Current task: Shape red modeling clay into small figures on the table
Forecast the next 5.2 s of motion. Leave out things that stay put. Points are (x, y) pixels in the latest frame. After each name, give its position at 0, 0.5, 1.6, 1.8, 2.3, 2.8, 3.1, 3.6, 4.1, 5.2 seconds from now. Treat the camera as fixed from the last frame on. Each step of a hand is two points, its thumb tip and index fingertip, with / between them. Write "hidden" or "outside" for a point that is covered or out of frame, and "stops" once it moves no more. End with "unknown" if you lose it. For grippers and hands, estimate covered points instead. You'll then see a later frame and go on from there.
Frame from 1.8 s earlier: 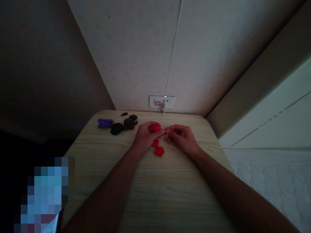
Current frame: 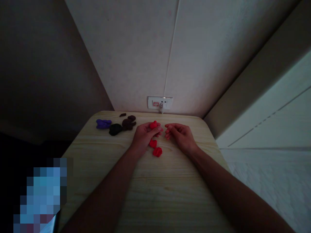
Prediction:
red clay figure: (154, 125) (155, 125) (158, 125) (158, 125) (158, 125) (158, 124) stops
right hand: (167, 126)/(165, 127) (164, 131)/(167, 132) (165, 129)/(167, 132) (166, 126)/(167, 131) (170, 122)/(170, 132) (164, 130)/(166, 127) (166, 130)/(166, 126) (166, 128)/(166, 125) (167, 127)/(167, 124) (170, 123)/(170, 126)

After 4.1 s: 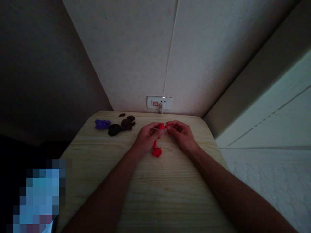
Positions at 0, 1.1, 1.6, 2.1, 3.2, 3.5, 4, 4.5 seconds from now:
right hand: (166, 128)/(166, 125) (169, 124)/(169, 127) (166, 128)/(165, 127) (165, 129)/(165, 128) (165, 130)/(164, 128) (166, 128)/(165, 128) (165, 129)/(164, 131) (165, 129)/(164, 131)

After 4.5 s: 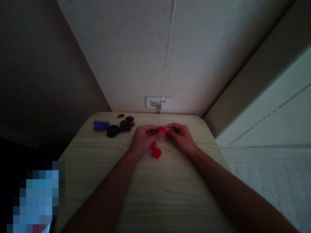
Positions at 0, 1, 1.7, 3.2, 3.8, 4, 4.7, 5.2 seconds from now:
red clay figure: (161, 130) (162, 129) (161, 130) (153, 122) (153, 121) (153, 121) (152, 120) (154, 121)
small red clay lump: (153, 146) (153, 146) (153, 146) (153, 146) (153, 146) (153, 146) (151, 144) (155, 139)
left hand: (166, 133)/(163, 129) (166, 133)/(163, 127) (166, 134)/(163, 128) (154, 123)/(154, 121) (156, 122)/(154, 120) (156, 122)/(154, 120) (153, 121)/(153, 122) (156, 121)/(156, 122)
right hand: (164, 129)/(164, 131) (165, 127)/(165, 130) (163, 130)/(164, 133) (160, 139)/(158, 138) (159, 140)/(154, 140) (160, 142)/(155, 142) (155, 146)/(147, 142) (156, 141)/(156, 139)

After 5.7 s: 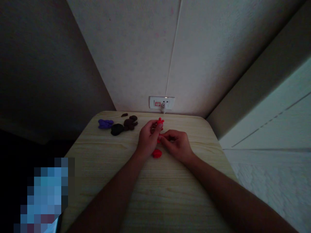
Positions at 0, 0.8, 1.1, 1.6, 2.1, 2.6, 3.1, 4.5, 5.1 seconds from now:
small red clay lump: (159, 140) (159, 140) (158, 139) (158, 139) (160, 140) (159, 140) hidden (156, 146) (156, 146)
right hand: (159, 138)/(160, 141) (161, 136)/(161, 142) (161, 135)/(162, 140) (158, 141)/(159, 139) (162, 140)/(161, 137) (159, 142)/(160, 143) (159, 144)/(159, 146) (168, 132)/(165, 132) (166, 131)/(163, 126)

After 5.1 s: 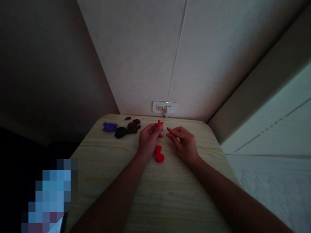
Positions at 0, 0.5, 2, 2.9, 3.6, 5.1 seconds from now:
right hand: (168, 135)/(165, 130) (167, 134)/(168, 131) (168, 134)/(167, 132) (167, 132)/(168, 137) (167, 134)/(167, 133) (169, 132)/(171, 136)

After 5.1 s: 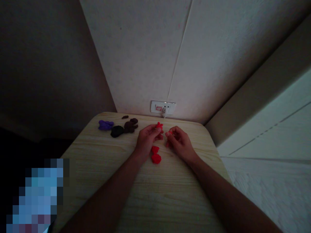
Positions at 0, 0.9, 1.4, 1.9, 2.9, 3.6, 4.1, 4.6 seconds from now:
right hand: (167, 132)/(169, 137) (166, 134)/(162, 131) (165, 134)/(164, 135) (168, 131)/(168, 139) (166, 132)/(165, 134) (164, 136)/(165, 130) (170, 131)/(165, 129) (166, 134)/(167, 134)

